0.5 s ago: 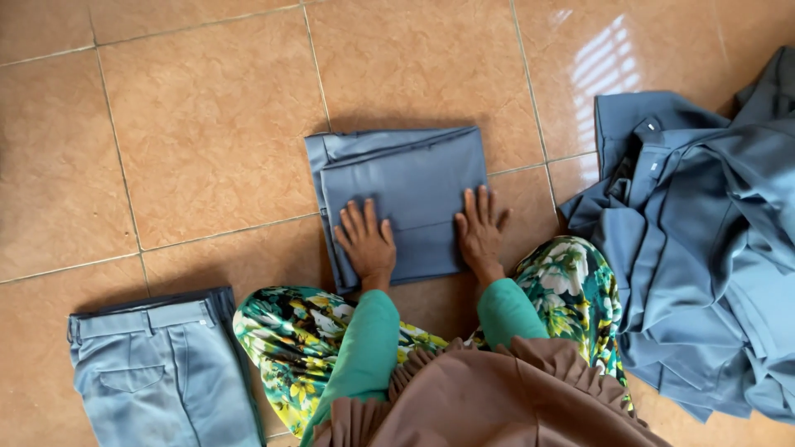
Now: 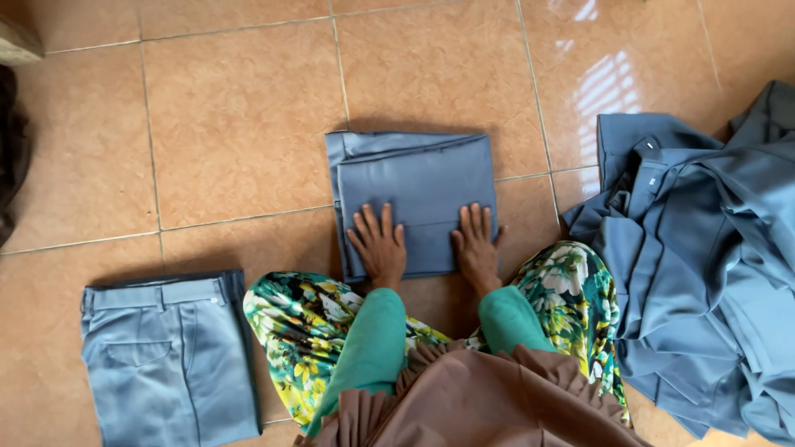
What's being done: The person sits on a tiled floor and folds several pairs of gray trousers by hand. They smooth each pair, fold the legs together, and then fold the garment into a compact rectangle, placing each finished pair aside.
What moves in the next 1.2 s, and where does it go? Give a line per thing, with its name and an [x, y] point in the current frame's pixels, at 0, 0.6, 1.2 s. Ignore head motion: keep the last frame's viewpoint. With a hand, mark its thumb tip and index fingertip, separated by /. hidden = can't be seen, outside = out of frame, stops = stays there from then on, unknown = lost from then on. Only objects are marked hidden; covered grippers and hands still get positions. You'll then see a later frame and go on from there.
left hand: [402, 226]/[387, 205] [383, 239]/[345, 232] [418, 186]/[398, 168]
right hand: [453, 232]/[464, 207] [446, 281]/[446, 229] [446, 233]/[457, 222]

